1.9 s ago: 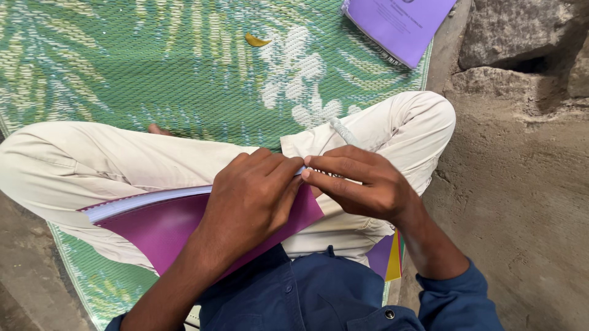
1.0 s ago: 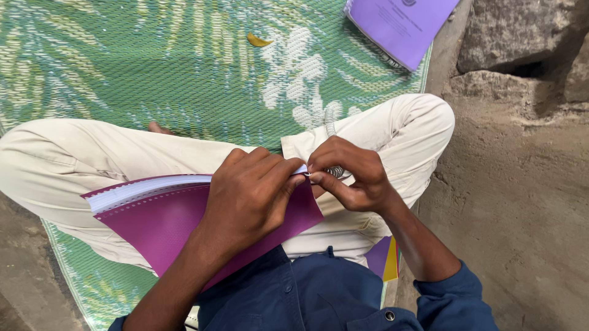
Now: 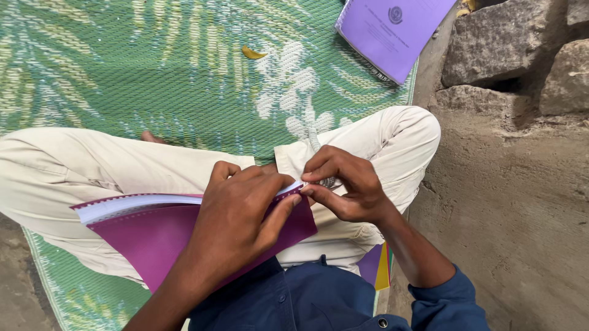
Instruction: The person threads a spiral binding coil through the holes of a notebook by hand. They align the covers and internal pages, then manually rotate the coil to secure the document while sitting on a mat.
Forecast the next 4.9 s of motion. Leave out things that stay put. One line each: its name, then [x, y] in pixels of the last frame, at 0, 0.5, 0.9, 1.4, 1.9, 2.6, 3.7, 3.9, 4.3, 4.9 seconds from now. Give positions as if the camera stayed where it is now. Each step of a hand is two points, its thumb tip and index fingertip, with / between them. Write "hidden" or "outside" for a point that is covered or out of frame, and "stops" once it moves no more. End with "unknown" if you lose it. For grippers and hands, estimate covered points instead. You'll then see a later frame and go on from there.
white spiral binding coil: [314, 147] [320, 148] [327, 145] [323, 144] [316, 146] [315, 149] [317, 147] [320, 146] [324, 145] [319, 144]
left hand: [295, 201]/[288, 188] [291, 200]/[293, 178] [290, 201]/[292, 176] [289, 197]/[288, 180] [290, 198]/[289, 183] [288, 198]/[291, 176] [294, 201]/[290, 184] [290, 198]/[289, 184] [293, 197]/[292, 179] [286, 193]/[288, 172]
right hand: [304, 190]/[310, 178] [303, 201]/[309, 175] [306, 188]/[305, 174] [303, 195]/[300, 171] [297, 196]/[299, 175] [305, 196]/[301, 176] [298, 200]/[300, 180] [303, 202]/[299, 177] [299, 198]/[301, 173] [299, 191]/[300, 172]

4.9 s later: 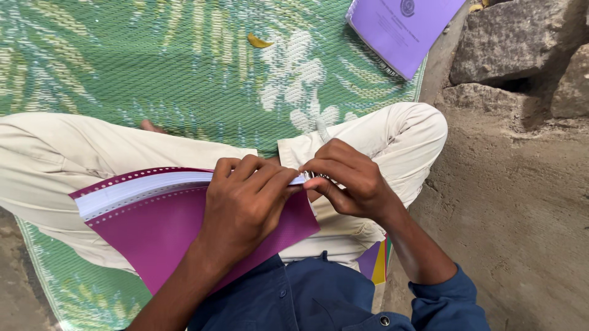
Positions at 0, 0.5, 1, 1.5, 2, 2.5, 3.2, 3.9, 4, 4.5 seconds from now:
magenta-covered notebook: [190, 223] [190, 221] [188, 221] [209, 241] [211, 239] [215, 250] [219, 238] [205, 236] [204, 235] [202, 230]
white spiral binding coil: [326, 140] [336, 133] [334, 144] [335, 145] [330, 145] [328, 144] [303, 145] [314, 140] [300, 135] [291, 128]
left hand: [289, 189]/[293, 167] [295, 193]/[296, 166] [288, 190]/[296, 157] [286, 178]/[283, 174] [288, 173]/[282, 170] [294, 188]/[289, 178] [286, 155]/[281, 141] [277, 157]/[271, 149] [272, 154]/[262, 147] [263, 148]/[256, 139]
right hand: [303, 187]/[305, 168] [303, 183]/[305, 162] [300, 193]/[312, 167] [300, 189]/[302, 168] [302, 190]/[310, 170] [303, 187]/[312, 168] [305, 146]/[297, 140] [288, 146]/[285, 141] [281, 151]/[279, 136] [267, 139]/[259, 125]

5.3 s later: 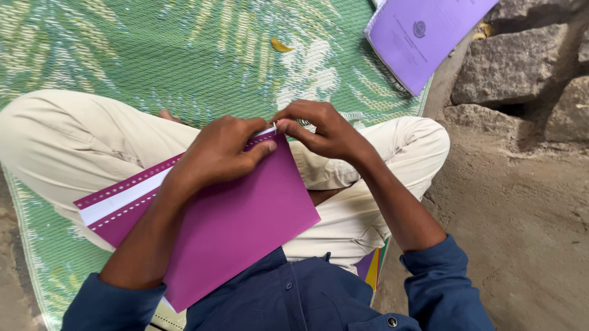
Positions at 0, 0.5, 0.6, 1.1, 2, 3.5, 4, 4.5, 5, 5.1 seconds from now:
magenta-covered notebook: [207, 211] [211, 214] [212, 214] [224, 216] stops
white spiral binding coil: [345, 117] [350, 123] [353, 121] [325, 139] stops
left hand: [272, 147]/[266, 135] [277, 153]/[266, 145] [280, 153]/[269, 146] [292, 165]/[286, 167] [286, 167]/[274, 164] [287, 171]/[279, 162] [289, 161]/[280, 162] stops
right hand: [278, 128]/[275, 122] [285, 134]/[279, 125] [289, 135]/[284, 126] [305, 153]/[301, 134] [301, 159]/[300, 145] [301, 155]/[295, 142] [299, 156]/[294, 144] [297, 158]/[295, 145] [303, 159]/[301, 144] [301, 163]/[293, 137]

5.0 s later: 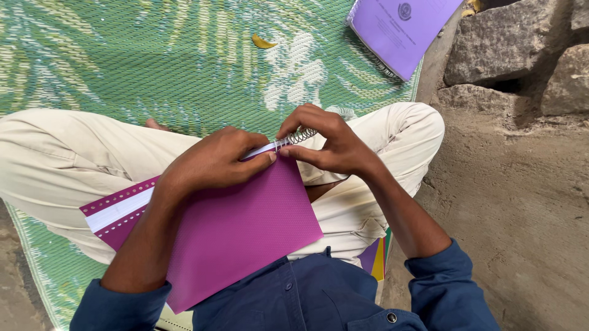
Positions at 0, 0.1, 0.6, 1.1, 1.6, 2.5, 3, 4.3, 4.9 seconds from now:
magenta-covered notebook: [212, 221] [212, 220] [211, 219] [211, 220] [212, 220] [210, 221] [222, 230] [290, 45] [223, 191]
white spiral binding coil: [308, 133] [306, 137] [305, 140] [300, 142] [317, 134] [300, 137] [299, 160] [379, 84] [325, 156]
left hand: [271, 159]/[262, 160] [271, 159]/[264, 157] [271, 170]/[264, 155] [272, 160]/[263, 157] [272, 160]/[261, 160] [267, 165]/[261, 159] [173, 219]/[171, 190] [250, 59]/[245, 50] [262, 136]/[244, 79]
right hand: [284, 155]/[281, 140] [283, 159]/[272, 133] [276, 152]/[275, 140] [280, 154]/[275, 141] [294, 151]/[296, 137] [279, 161]/[277, 140] [278, 189]/[267, 169] [338, 73]/[344, 59] [292, 185]/[286, 172]

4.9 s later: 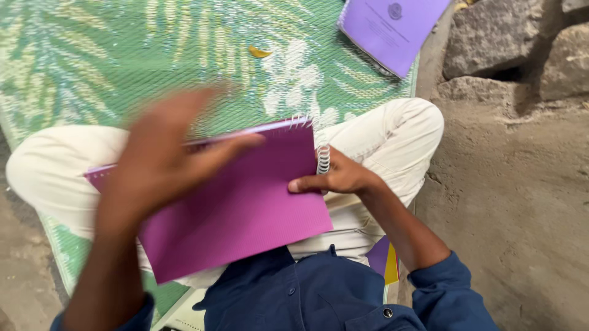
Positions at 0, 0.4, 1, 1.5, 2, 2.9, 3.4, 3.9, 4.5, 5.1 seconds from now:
magenta-covered notebook: [225, 198] [216, 199] [214, 203] [214, 205] [213, 205] [214, 215] stops
white spiral binding coil: [323, 158] [325, 126] [301, 125] [296, 127] [303, 124] [299, 143] [302, 149] [304, 150] [305, 147] [309, 147]
left hand: [251, 143]/[231, 91] [273, 147]/[260, 144] [272, 147]/[264, 139] [273, 147]/[270, 138] [270, 143]/[266, 133] [264, 156]/[273, 145] [262, 162]/[274, 148] [264, 159]/[274, 147] [262, 161]/[274, 147] [264, 158]/[279, 144]
right hand: [291, 188]/[286, 176] [307, 131]/[306, 124] [276, 141]/[275, 124] [278, 141]/[280, 126] [279, 139]/[277, 121] [285, 156]/[290, 142] [290, 167]/[293, 140] [289, 163]/[293, 143] [298, 159]/[295, 140] [297, 161]/[295, 136]

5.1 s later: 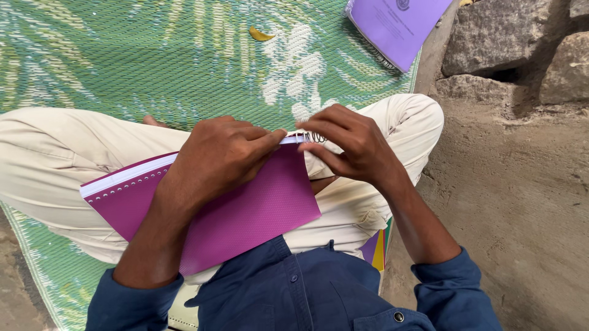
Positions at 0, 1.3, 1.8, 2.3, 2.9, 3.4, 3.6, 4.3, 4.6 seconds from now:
white spiral binding coil: [315, 137] [324, 133] [311, 121] [311, 123] [313, 121] [309, 124] stops
left hand: [267, 147]/[283, 133] [268, 145]/[284, 127] [271, 143]/[281, 122] [271, 141]/[277, 119] [274, 141]/[270, 126] [274, 139]/[274, 128] [275, 141]/[275, 125] stops
right hand: [301, 151]/[301, 125] [300, 143]/[299, 125] [291, 135]/[288, 119] [284, 134]/[286, 119] [290, 137]/[288, 118] [282, 138]/[282, 120] stops

